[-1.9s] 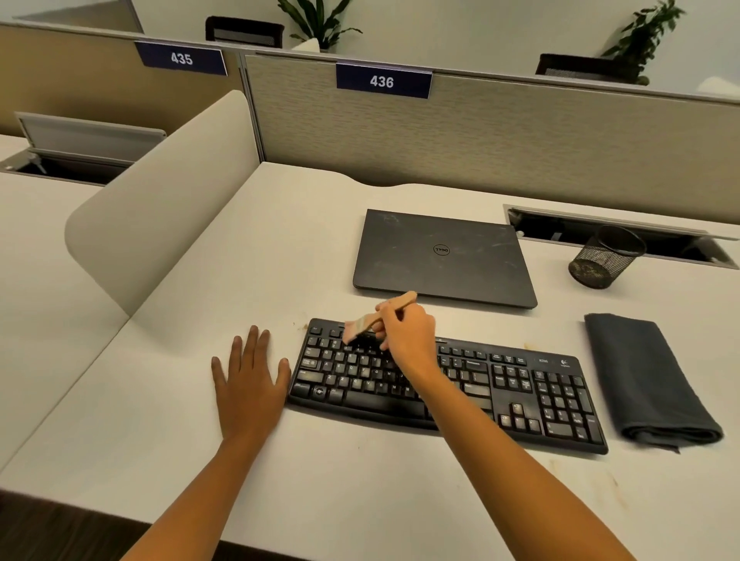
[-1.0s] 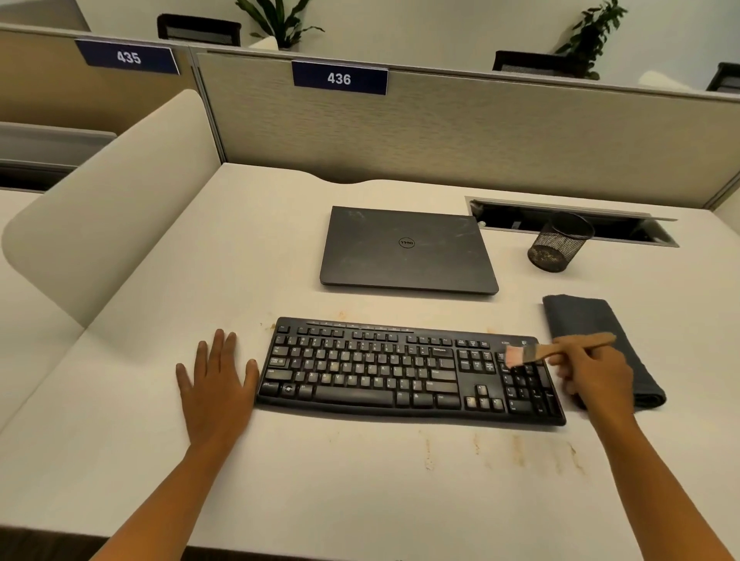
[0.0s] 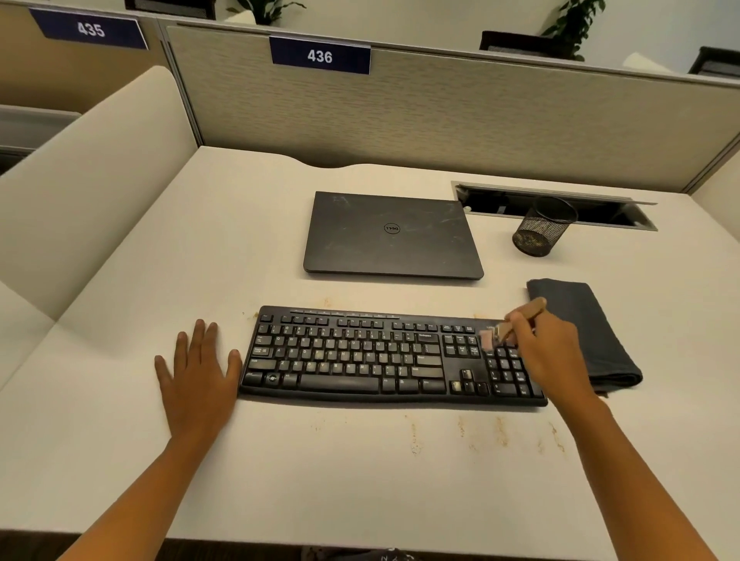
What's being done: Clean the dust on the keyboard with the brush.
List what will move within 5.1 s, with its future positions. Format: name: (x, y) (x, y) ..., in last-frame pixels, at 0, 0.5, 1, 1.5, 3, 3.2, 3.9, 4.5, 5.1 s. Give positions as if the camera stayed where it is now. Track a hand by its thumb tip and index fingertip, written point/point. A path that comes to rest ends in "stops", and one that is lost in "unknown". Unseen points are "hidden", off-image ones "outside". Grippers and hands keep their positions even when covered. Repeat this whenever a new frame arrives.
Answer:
small wooden-handled brush: (512, 324) (496, 315) (484, 371) (487, 356) (501, 389) (493, 397) (463, 388) (462, 372) (493, 375)
right hand: (518, 312)/(513, 338) (499, 305)/(497, 335) (485, 356)/(484, 390) (488, 335)/(488, 374) (508, 381)/(489, 396) (504, 383)/(484, 395) (463, 383)/(453, 384) (468, 376)/(458, 353) (492, 369)/(481, 376)

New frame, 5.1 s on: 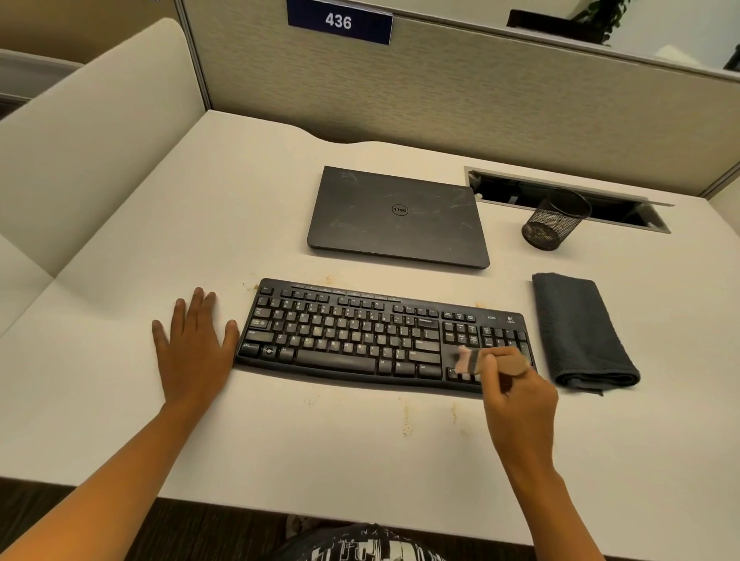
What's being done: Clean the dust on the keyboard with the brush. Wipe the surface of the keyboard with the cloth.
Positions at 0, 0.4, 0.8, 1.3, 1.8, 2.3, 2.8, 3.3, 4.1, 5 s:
small wooden-handled brush: (491, 363) (498, 369) (503, 365) (522, 267) (511, 232) (503, 242) stops
dark grey folded cloth: (583, 332) (583, 332) (583, 332) (583, 332) (583, 332) (583, 332) (583, 332) (585, 333) (482, 353) (370, 339)
left hand: (226, 325)/(205, 298) (225, 325)/(205, 298) (224, 325)/(205, 299) (325, 302)/(312, 276) (354, 308)/(342, 279) (350, 312)/(340, 281) (351, 310)/(340, 281) (352, 309)/(341, 279) (271, 311)/(260, 277) (239, 321)/(233, 292)
right hand: (490, 358)/(479, 364) (493, 364)/(485, 393) (505, 362)/(493, 358) (522, 277)/(528, 252) (514, 246)/(515, 224) (518, 268)/(510, 241) (549, 293)/(550, 258) (552, 338)/(566, 304) (467, 364)/(464, 321) (337, 344)/(320, 309)

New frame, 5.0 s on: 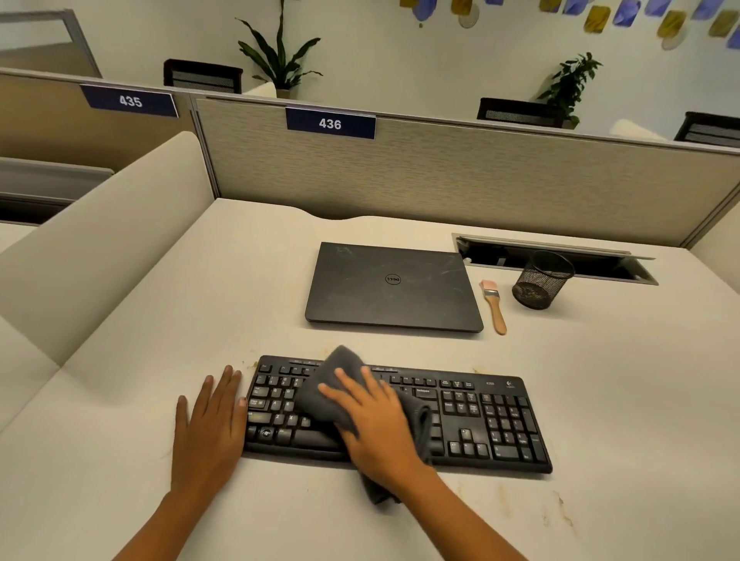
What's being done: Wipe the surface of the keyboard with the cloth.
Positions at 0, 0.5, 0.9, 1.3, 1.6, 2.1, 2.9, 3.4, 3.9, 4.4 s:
dark grey folded cloth: (368, 416) (438, 440) (318, 422) (405, 423) (306, 408) (368, 404) (315, 388) (369, 385) (368, 397) (334, 399)
right hand: (335, 423)/(317, 387) (430, 460)/(388, 430) (309, 433)/(272, 422) (393, 431)/(358, 411) (293, 410)/(259, 391) (346, 409)/(328, 376) (274, 375)/(277, 365) (330, 369)/(333, 362) (327, 381)/(331, 368) (313, 394)/(300, 367)

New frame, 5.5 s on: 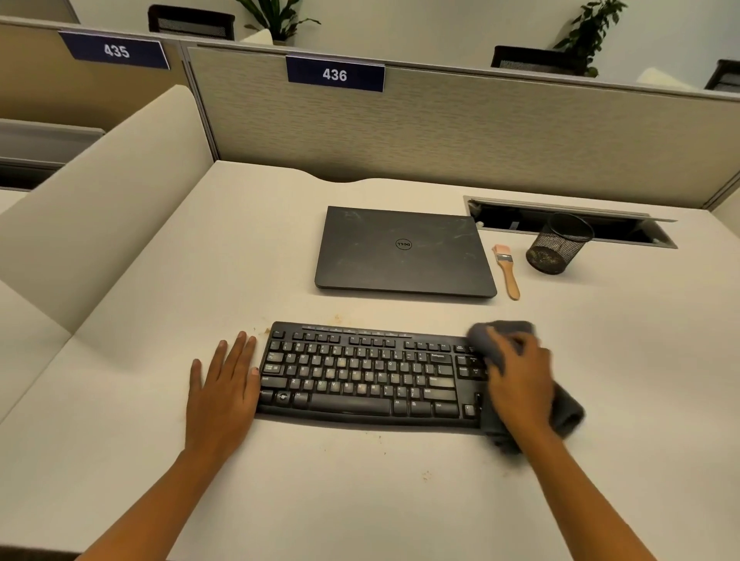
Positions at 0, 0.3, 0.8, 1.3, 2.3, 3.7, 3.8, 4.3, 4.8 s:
dark grey folded cloth: (523, 385) (558, 395) (556, 417) (427, 409) (381, 403) (507, 408) (466, 397) (373, 376) (494, 387)
left hand: (249, 372)/(246, 341) (249, 371)/(247, 342) (249, 372)/(248, 342) (251, 373)/(250, 341) (254, 359)/(258, 327) (257, 355)/(267, 322) stops
right hand: (493, 361)/(495, 329) (532, 371)/(536, 340) (546, 415)/(500, 388) (405, 411)/(365, 393) (359, 408)/(324, 392) (479, 378)/(496, 349) (448, 376)/(466, 342) (369, 373)/(351, 344) (476, 370)/(475, 340)

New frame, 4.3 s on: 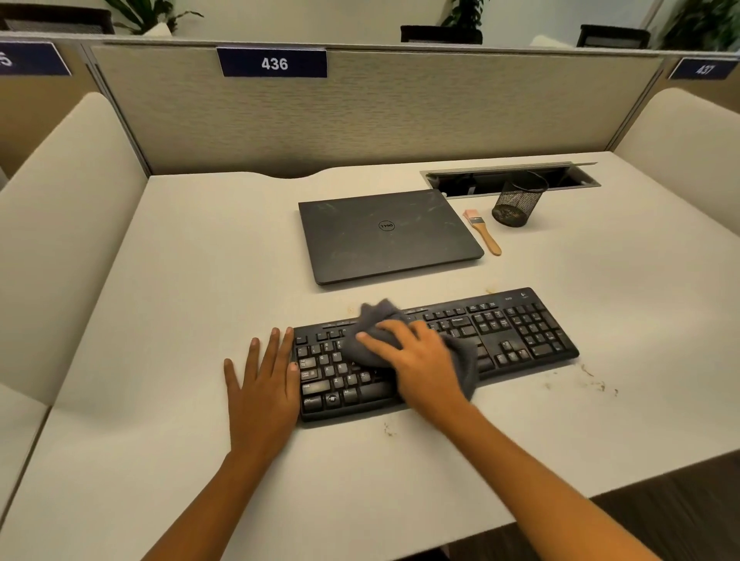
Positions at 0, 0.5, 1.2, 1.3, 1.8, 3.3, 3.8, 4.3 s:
dark grey folded cloth: (410, 353) (515, 332) (511, 323) (537, 325) (410, 354) (380, 372) (408, 340) (410, 352)
right hand: (405, 352)/(380, 329) (496, 322)/(486, 296) (495, 312)/(486, 280) (518, 307)/(521, 281) (375, 350)/(370, 312) (371, 396)/(352, 350) (381, 333)/(385, 297) (385, 356)/(377, 316)

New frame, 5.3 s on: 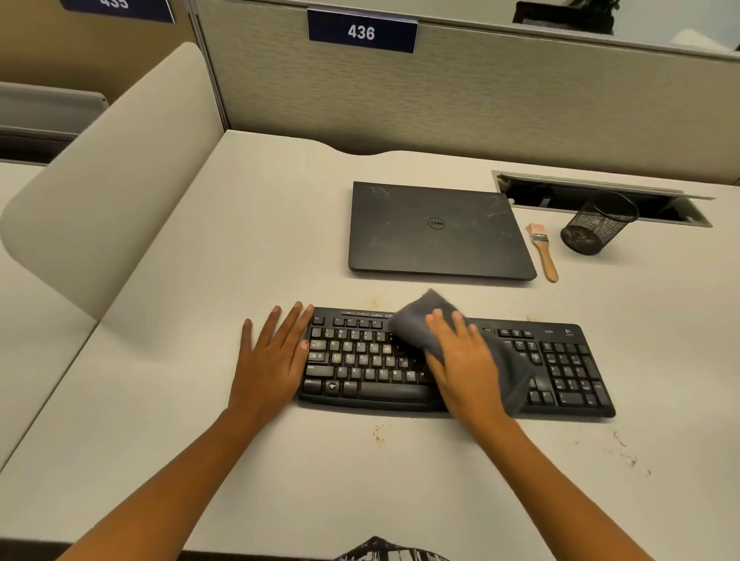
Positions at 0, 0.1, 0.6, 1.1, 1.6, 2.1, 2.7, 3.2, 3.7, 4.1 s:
dark grey folded cloth: (462, 353) (426, 356) (432, 364) (362, 358) (548, 367) (422, 353) (582, 355) (595, 368) (567, 360) (406, 341)
left hand: (301, 342)/(305, 307) (300, 342)/(304, 308) (301, 341)/(306, 308) (313, 360)/(307, 314) (304, 341)/(307, 307) stops
right hand: (426, 344)/(433, 311) (384, 364)/(381, 327) (412, 392)/(385, 348) (346, 390)/(307, 354) (537, 386)/(499, 352) (389, 368)/(365, 330) (592, 370)/(545, 331) (573, 357)/(581, 321) (517, 342)/(526, 311) (366, 349)/(359, 311)

